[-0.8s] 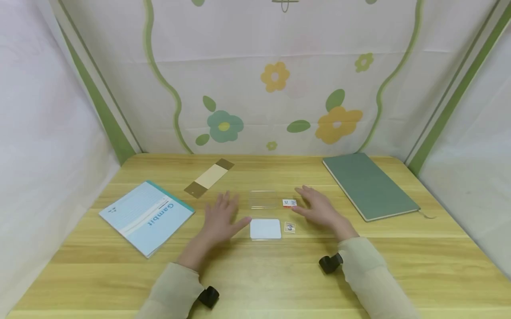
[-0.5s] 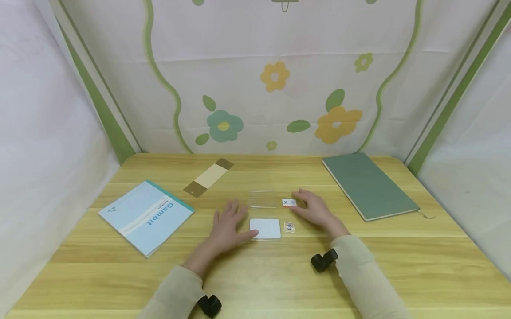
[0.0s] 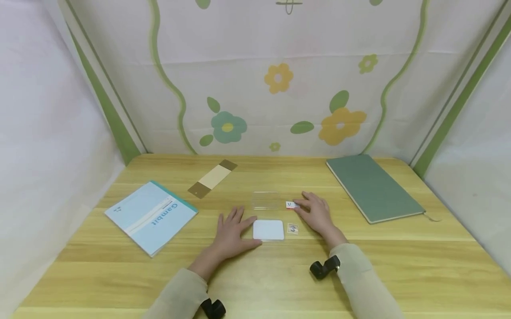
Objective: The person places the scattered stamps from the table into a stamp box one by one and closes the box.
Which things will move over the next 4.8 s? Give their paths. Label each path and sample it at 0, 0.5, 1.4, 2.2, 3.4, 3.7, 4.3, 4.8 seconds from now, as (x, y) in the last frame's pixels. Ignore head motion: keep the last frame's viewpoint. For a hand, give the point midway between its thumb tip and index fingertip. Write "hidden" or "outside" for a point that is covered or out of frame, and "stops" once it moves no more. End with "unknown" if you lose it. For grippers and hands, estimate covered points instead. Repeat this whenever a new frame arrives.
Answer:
white stamp with red stripe: (293, 205) (294, 209) (295, 208) (266, 225) (264, 230) stops
right hand: (294, 206) (295, 209) (297, 208) (267, 222) (295, 225) (295, 229) (296, 229) (292, 225)

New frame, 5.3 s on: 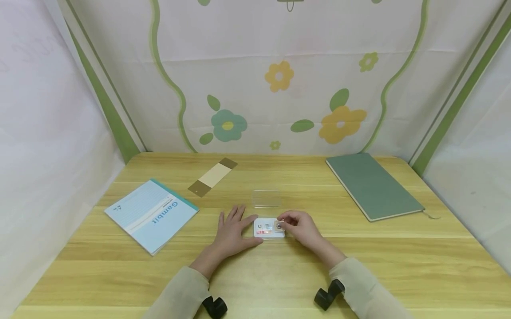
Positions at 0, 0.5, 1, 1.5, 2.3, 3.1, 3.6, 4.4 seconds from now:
clear plastic box lid: (267, 198) (267, 198) (267, 198) (267, 198) (268, 203) (271, 221) (271, 225) (269, 226)
right hand: (280, 224) (280, 227) (290, 204) (280, 198) (280, 204) (283, 222) (282, 228) (280, 229)

